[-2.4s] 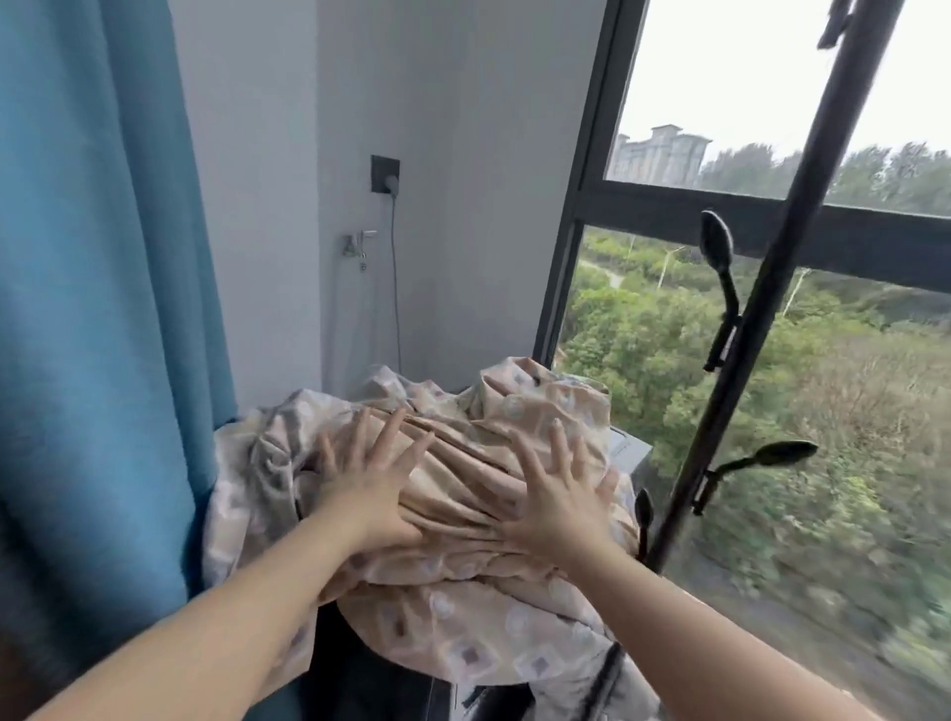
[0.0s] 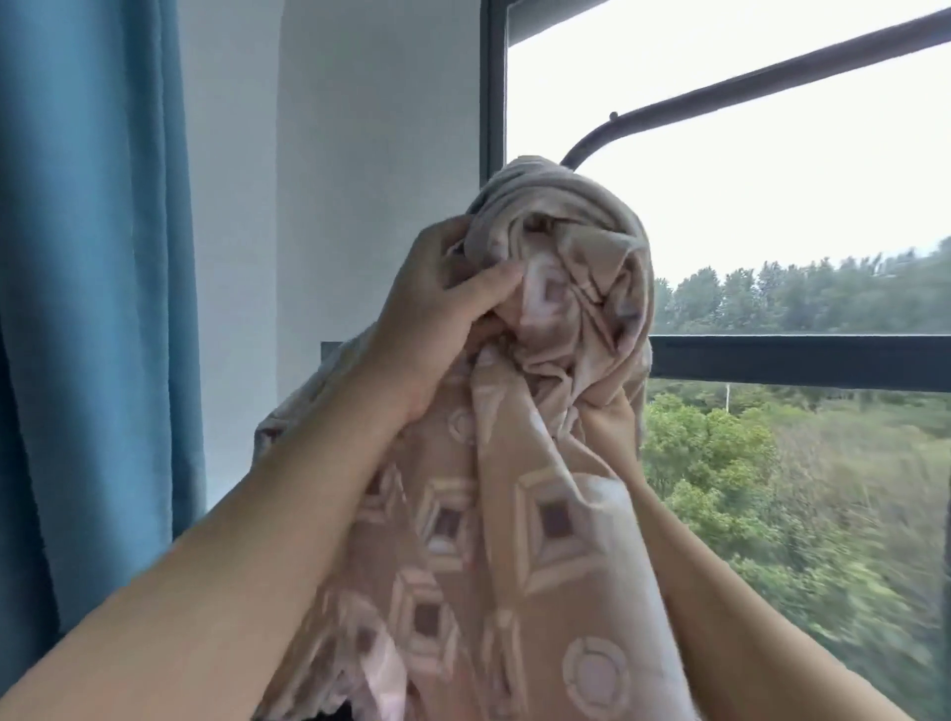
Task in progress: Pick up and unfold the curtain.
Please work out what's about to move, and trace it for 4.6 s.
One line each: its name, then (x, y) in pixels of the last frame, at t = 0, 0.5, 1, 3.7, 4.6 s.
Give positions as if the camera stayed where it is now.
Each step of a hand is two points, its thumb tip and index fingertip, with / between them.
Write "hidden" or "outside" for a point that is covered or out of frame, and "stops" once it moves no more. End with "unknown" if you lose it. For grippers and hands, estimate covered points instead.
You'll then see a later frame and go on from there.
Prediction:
beige patterned curtain: (498, 461) outside outside outside outside
left hand: (528, 260)/(498, 225) outside/(889, 217) (947, 270)/outside outside outside

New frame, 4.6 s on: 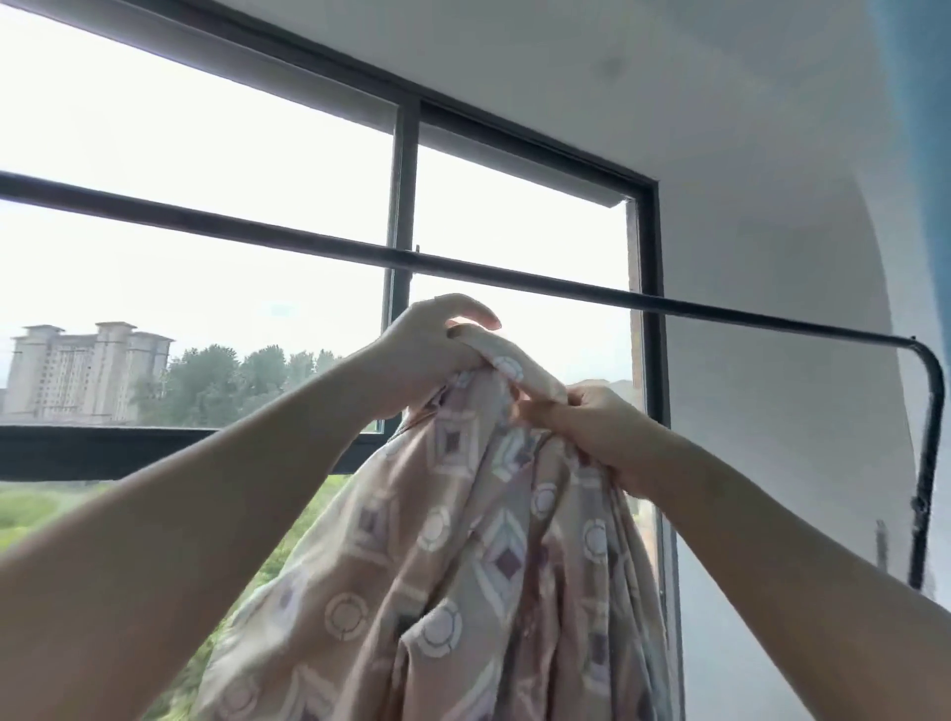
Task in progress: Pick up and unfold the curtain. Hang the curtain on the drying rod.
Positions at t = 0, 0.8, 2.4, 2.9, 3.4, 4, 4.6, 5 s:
beige patterned curtain: (475, 550) (498, 529) (513, 512) (537, 499) (494, 526) (516, 476) (528, 528) (541, 560)
left hand: (491, 362)/(503, 333) (484, 352)/(487, 366) (461, 326)/(467, 278) (483, 307)/(497, 261) (504, 269)/(499, 294) (445, 273)/(450, 293) (478, 335)/(470, 352) (528, 506)/(526, 486)
right hand: (511, 408)/(517, 427) (529, 429)/(529, 416) (517, 395)/(520, 412) (556, 331)/(563, 352) (521, 328)/(505, 374) (576, 342)/(573, 368) (568, 331)/(579, 348) (563, 371)/(558, 360)

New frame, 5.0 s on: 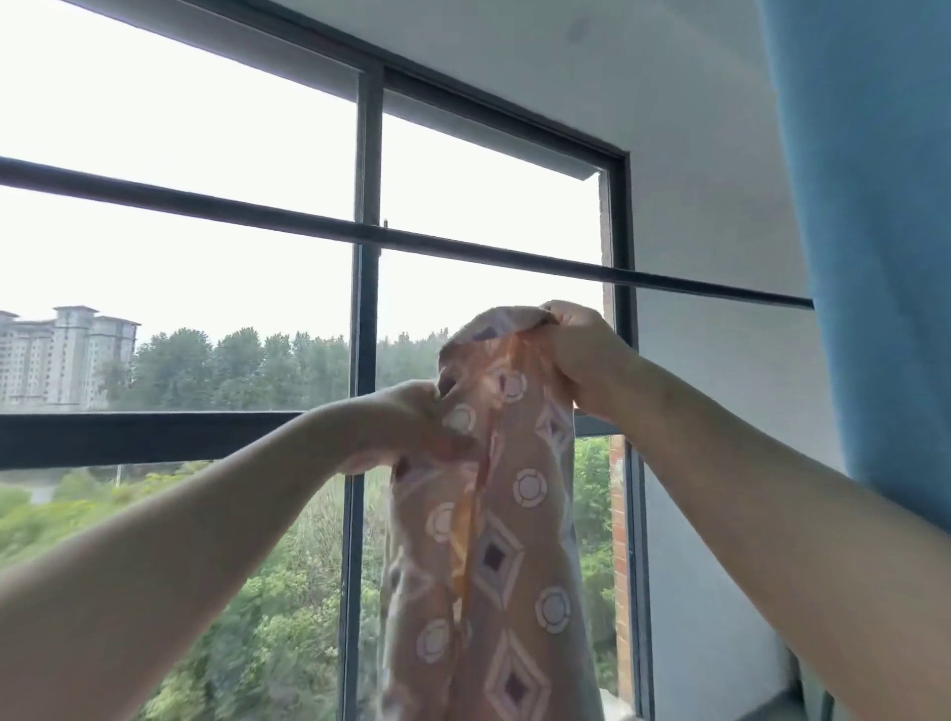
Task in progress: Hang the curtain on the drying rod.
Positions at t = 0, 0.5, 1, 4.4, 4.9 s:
beige patterned curtain: (490, 520) (495, 512) (561, 526) (578, 470) (557, 484)
left hand: (478, 470)/(477, 452) (472, 283)/(462, 312) (491, 498)/(503, 490) (502, 407)/(506, 417) unknown
right hand: (513, 341)/(508, 331) (488, 378)/(486, 376) (542, 305)/(525, 319) (586, 242)/(586, 223) unknown

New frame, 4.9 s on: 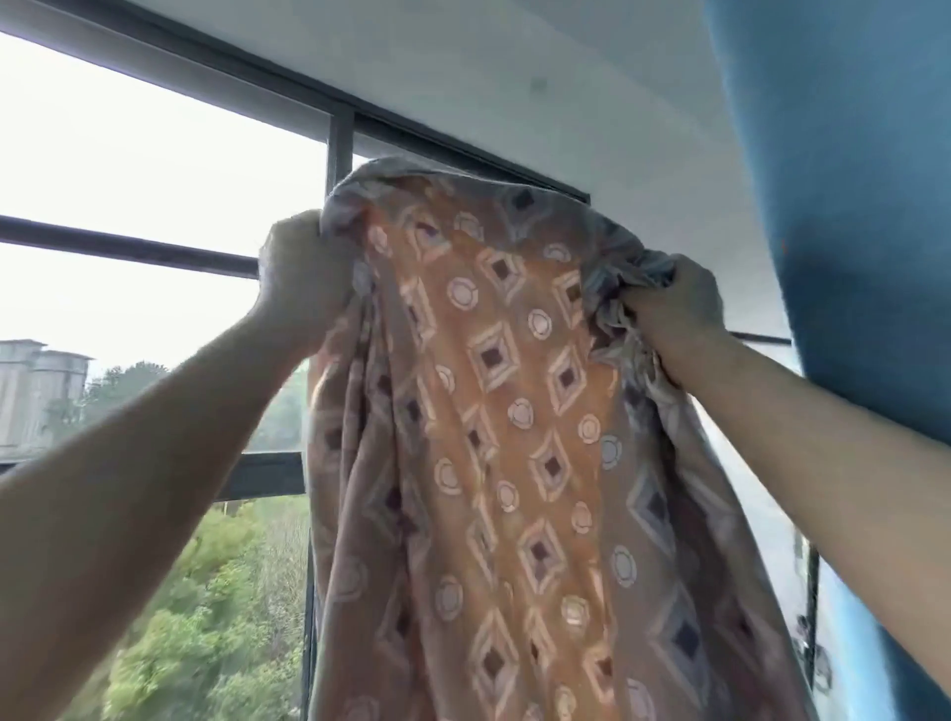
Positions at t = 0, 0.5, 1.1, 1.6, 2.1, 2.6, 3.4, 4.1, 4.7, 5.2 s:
beige patterned curtain: (523, 530) (505, 543) (492, 563) (505, 576) (523, 555) (491, 548) (497, 618) (502, 588) (483, 595) (471, 634)

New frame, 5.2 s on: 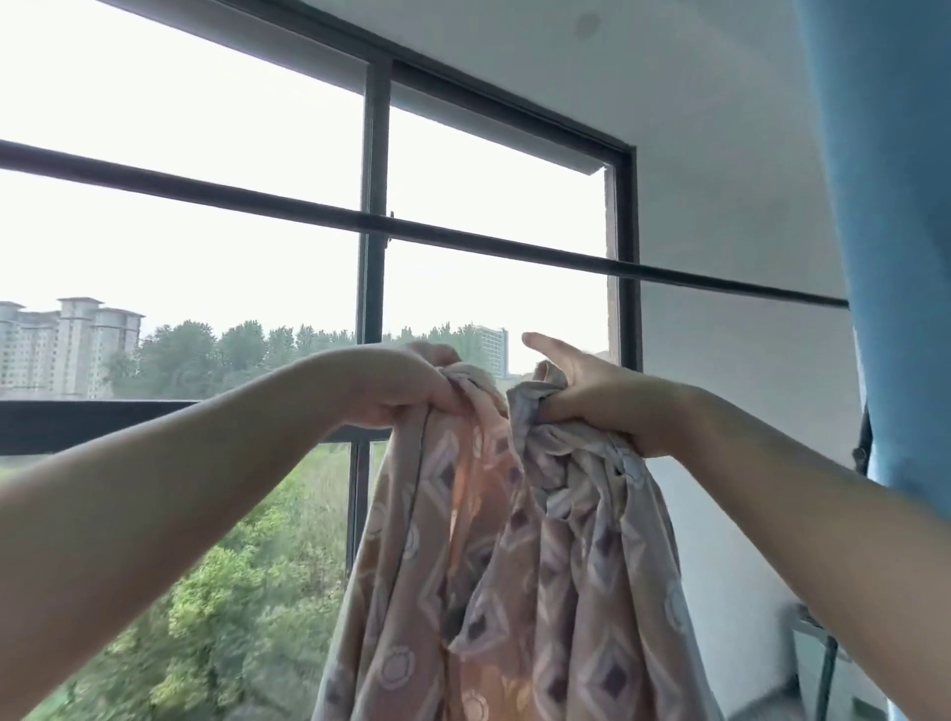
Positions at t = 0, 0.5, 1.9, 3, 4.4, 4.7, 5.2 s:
beige patterned curtain: (513, 557) (514, 560) (562, 578) (493, 581) (498, 550) (495, 554) (494, 512)
left hand: (461, 420)/(472, 396) (482, 377)/(487, 393) (399, 519)/(397, 542) (493, 413)/(483, 399) (462, 374)/(470, 373) (499, 371)/(488, 347) (440, 377)/(420, 386)
right hand: (512, 423)/(506, 337) (518, 401)/(544, 393) (602, 388)/(607, 391) (509, 420)/(517, 415) (491, 430)/(480, 404) (497, 438)/(491, 439) (571, 359)/(573, 348)

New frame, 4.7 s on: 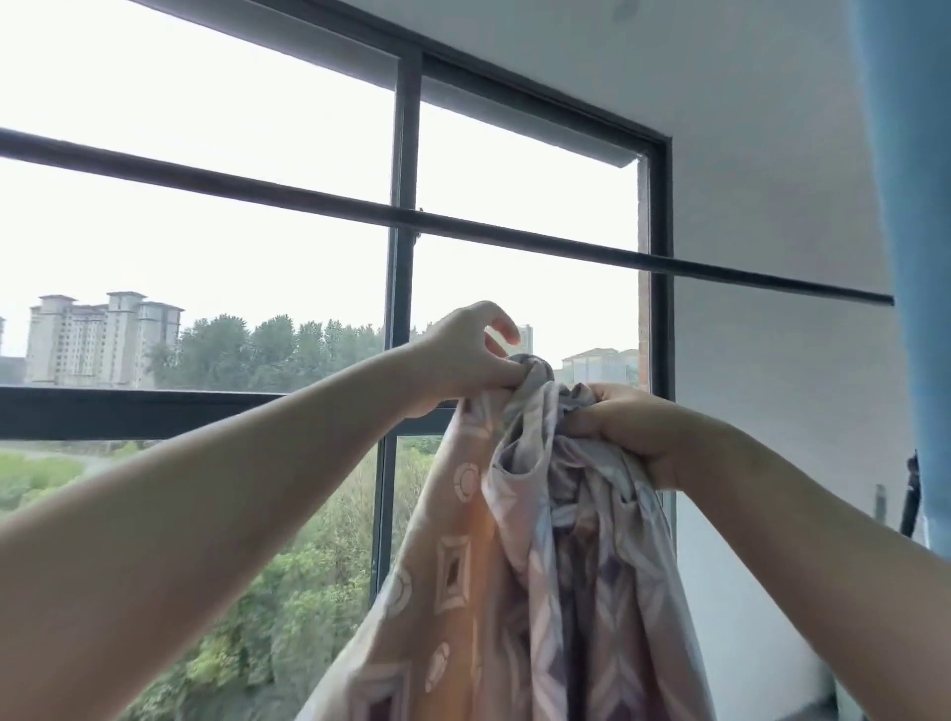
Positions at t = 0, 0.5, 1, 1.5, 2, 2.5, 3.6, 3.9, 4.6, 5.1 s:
beige patterned curtain: (528, 557) (527, 514) (501, 530) (506, 558) (569, 483) (548, 478) (512, 477) (510, 472) (498, 453) (533, 456)
left hand: (533, 370)/(522, 345) (473, 375)/(452, 383) (446, 349)/(427, 362) (524, 386)/(511, 387) (494, 342)/(479, 356) (551, 397)/(547, 374) (463, 346)/(463, 352) (499, 374)/(491, 375) (490, 339)/(498, 347) (519, 412)/(518, 378)
right hand: (532, 439)/(525, 440) (608, 359)/(612, 347) (586, 382)/(582, 377) (507, 465)/(487, 415) (581, 278)/(576, 269) (530, 329)/(522, 294) (613, 345)/(605, 342) (584, 357)/(585, 363) (544, 491)/(535, 479) (522, 380)/(521, 370)

